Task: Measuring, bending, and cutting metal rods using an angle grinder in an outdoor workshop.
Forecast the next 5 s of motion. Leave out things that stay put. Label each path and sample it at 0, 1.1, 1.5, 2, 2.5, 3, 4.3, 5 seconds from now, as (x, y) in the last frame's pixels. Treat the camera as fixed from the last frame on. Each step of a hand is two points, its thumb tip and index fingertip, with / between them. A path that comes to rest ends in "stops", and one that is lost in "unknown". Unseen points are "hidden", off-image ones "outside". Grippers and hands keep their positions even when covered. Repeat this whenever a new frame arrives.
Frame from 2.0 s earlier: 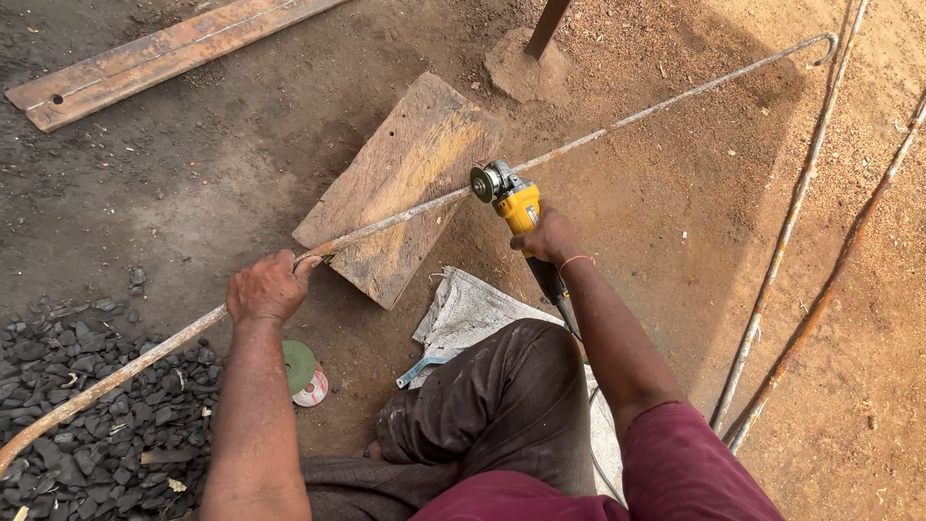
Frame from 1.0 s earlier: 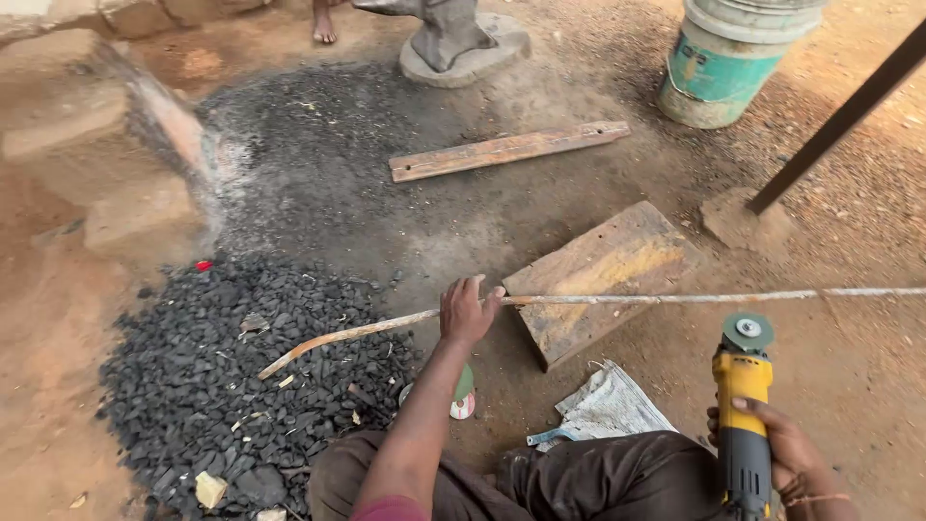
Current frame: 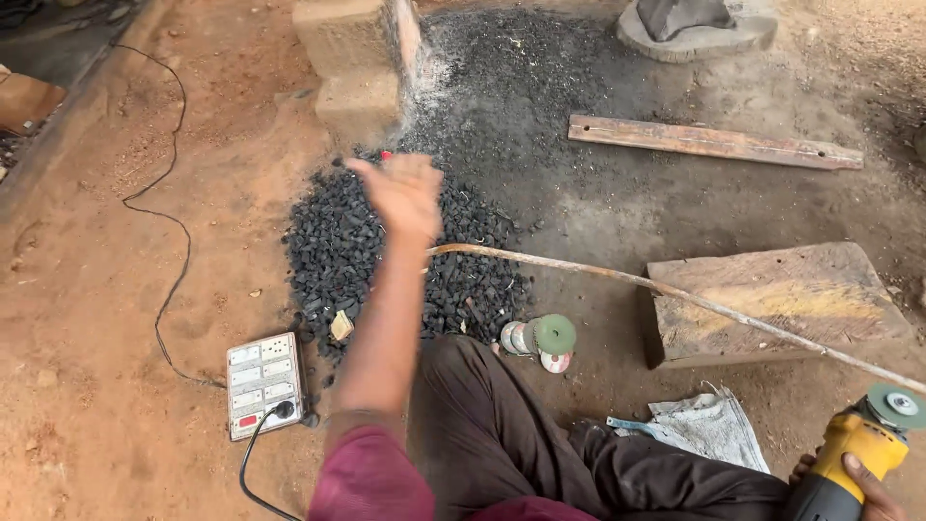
yellow and black angle grinder: (854, 460) (837, 469) (841, 477) (838, 489) outside outside (840, 490) (841, 482)
long bent metal rod with hooked end: (774, 331) (774, 331) (774, 331) (762, 361) (776, 380) (797, 384) (760, 362) (760, 362)
left hand: (348, 167)/(393, 185) (546, 281)/(561, 268) (598, 367)/(595, 335) (595, 306)/(582, 288) (587, 297)/(571, 302) (593, 305)/(577, 306) (519, 285)/(511, 287) (534, 193)/(534, 186)
right hand: (842, 457)/(823, 451) (820, 470)/(806, 460) (820, 481)/(807, 469) (812, 490)/(801, 481) outside/(824, 516) outside/(902, 511) (821, 494)/(806, 482) (813, 489)/(809, 468)

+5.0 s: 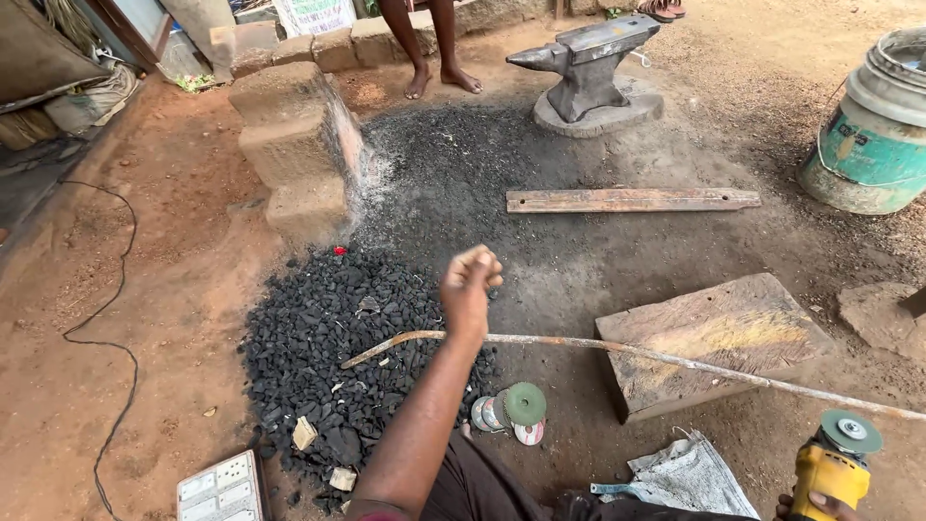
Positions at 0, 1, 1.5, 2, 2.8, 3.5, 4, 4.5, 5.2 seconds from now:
yellow and black angle grinder: (831, 479) (826, 505) (832, 492) (836, 485) outside (881, 486) (837, 438) (818, 433) (830, 423)
long bent metal rod with hooked end: (726, 372) (726, 372) (726, 372) (717, 373) (764, 360) (721, 352) (717, 359) stops
left hand: (489, 259)/(488, 253) (500, 256)/(461, 226) (396, 87)/(321, 33) (578, 355)/(557, 338) (578, 316)/(558, 316) (547, 333)/(539, 336) (551, 347)/(531, 343) stops
right hand: (808, 492)/(800, 471) (806, 519)/(794, 505) (831, 491)/(811, 473) (844, 491)/(822, 475) outside (849, 499)/(854, 480) (809, 474)/(858, 454) (791, 462)/(844, 445) (809, 458)/(854, 432)

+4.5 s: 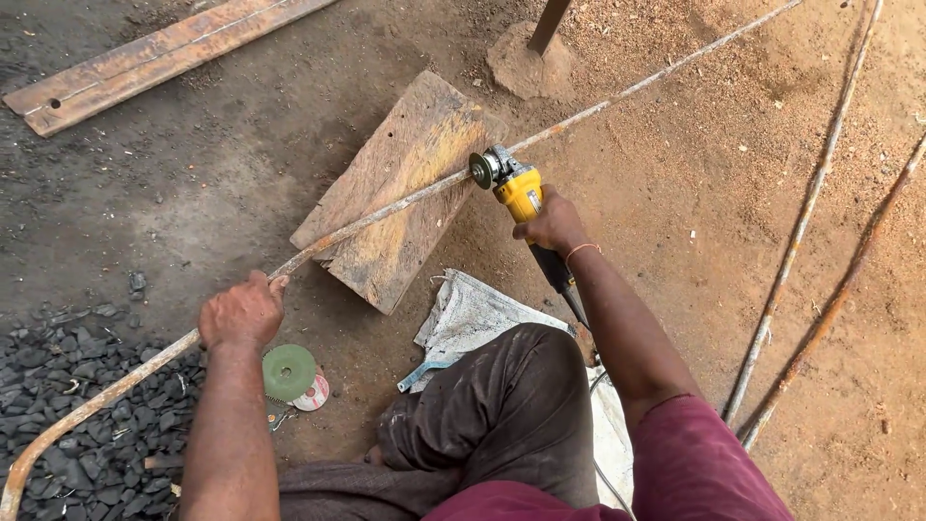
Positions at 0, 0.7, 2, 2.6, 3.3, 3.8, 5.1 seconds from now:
yellow and black angle grinder: (522, 200) (526, 187) (547, 184) (535, 181) (539, 174) (594, 159) (537, 173)
long bent metal rod with hooked end: (431, 190) (435, 186) (462, 177) (448, 178) (450, 184) (452, 155) (448, 173)
left hand: (282, 281)/(259, 292) (288, 278)/(266, 291) (308, 269)/(294, 271) (297, 270)/(279, 279) (301, 273)/(281, 281) (291, 255)/(275, 253) (293, 275)/(284, 282)
right hand: (517, 235)/(538, 196) (525, 225)/(540, 183) (539, 217)/(556, 191) (534, 219)/(556, 178) (540, 209)/(563, 167) (574, 191)/(597, 156) (535, 211)/(555, 171)

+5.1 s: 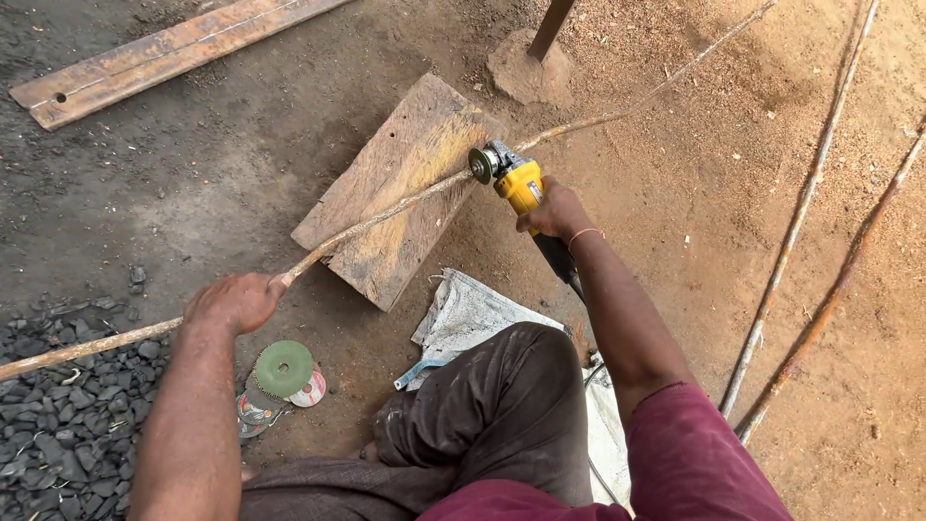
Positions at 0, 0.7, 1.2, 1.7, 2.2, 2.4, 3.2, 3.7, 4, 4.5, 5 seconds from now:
yellow and black angle grinder: (522, 192) (524, 188) (525, 186) (525, 184) (525, 184) (526, 184) (535, 198) (552, 227) (531, 216) (526, 194) (544, 199)
left hand: (281, 282)/(270, 288) (282, 280)/(271, 289) (282, 276)/(274, 284) (282, 275)/(274, 283) (283, 272)/(275, 281) (285, 272)/(275, 280) (289, 273)/(273, 299) (264, 252)/(245, 264) (274, 255)/(243, 260) (282, 252)/(252, 254) (294, 282)/(262, 283)
right hand: (520, 228)/(539, 191) (527, 227)/(543, 190) (528, 225)/(543, 187) (529, 225)/(543, 187) (530, 224)/(543, 189) (529, 225)/(542, 188) (532, 236)/(551, 199) (532, 246)/(547, 220) (520, 245)/(539, 218) (517, 226)/(535, 199) (533, 233)/(554, 197)

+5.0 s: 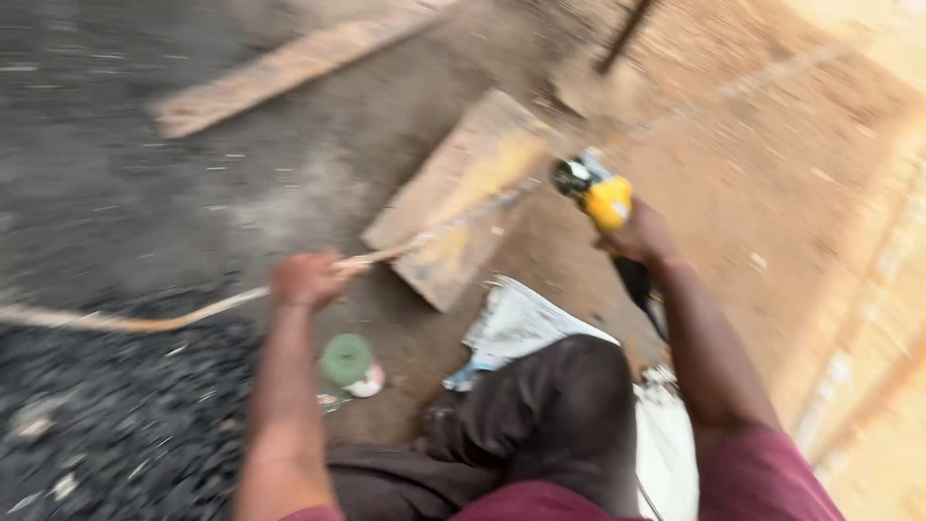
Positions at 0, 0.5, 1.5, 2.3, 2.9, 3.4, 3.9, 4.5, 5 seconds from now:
yellow and black angle grinder: (611, 208) (601, 204) (595, 196) (595, 197) (598, 196) (598, 193) stops
long bent metal rod with hooked end: (492, 204) (505, 198) (504, 196) (505, 194) (506, 194) (506, 191) stops
left hand: (361, 271)/(333, 270) (357, 274)/(326, 272) (361, 272)/(326, 275) (360, 270)/(327, 274) (362, 266)/(330, 270) (363, 262)/(332, 270) (361, 255)/(334, 262) (364, 249)/(336, 260) (366, 246)/(338, 259)

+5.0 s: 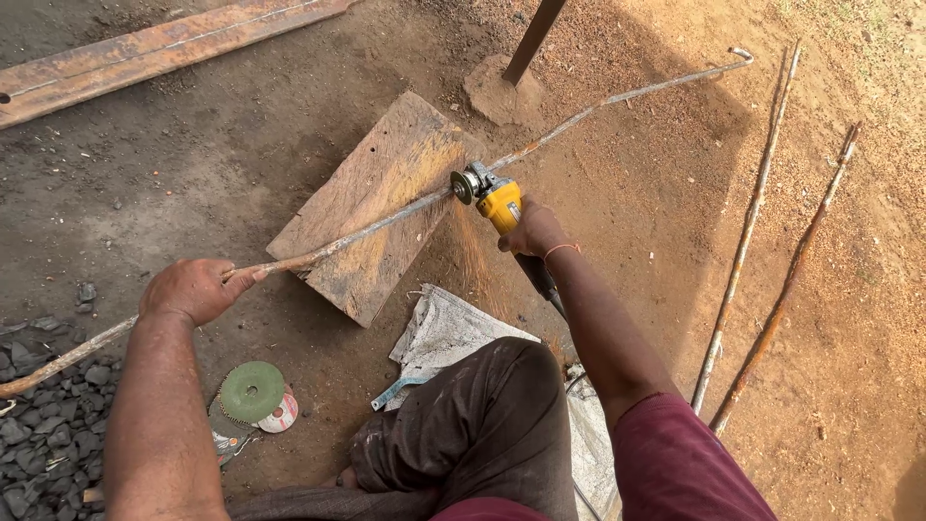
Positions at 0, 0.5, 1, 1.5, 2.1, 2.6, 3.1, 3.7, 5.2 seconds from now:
yellow and black angle grinder: (503, 208) (561, 254) (558, 278) (529, 244) (488, 238) (495, 232) (493, 233) (493, 233) (595, 253)
left hand: (265, 275)/(231, 292) (252, 258)/(219, 264) (389, 303)/(365, 277) (426, 318)/(412, 291) (521, 312)/(487, 285) (529, 310)/(496, 277) (532, 313)/(498, 281) (532, 313)/(502, 279) (592, 357)/(566, 327)
right hand: (503, 248)/(523, 209) (550, 269)/(553, 250) (552, 285)/(540, 284) (511, 266)/(528, 243) (478, 266)/(499, 238) (484, 262)/(501, 234) (483, 263)/(505, 233) (486, 263)/(507, 233) (575, 274)/(594, 244)

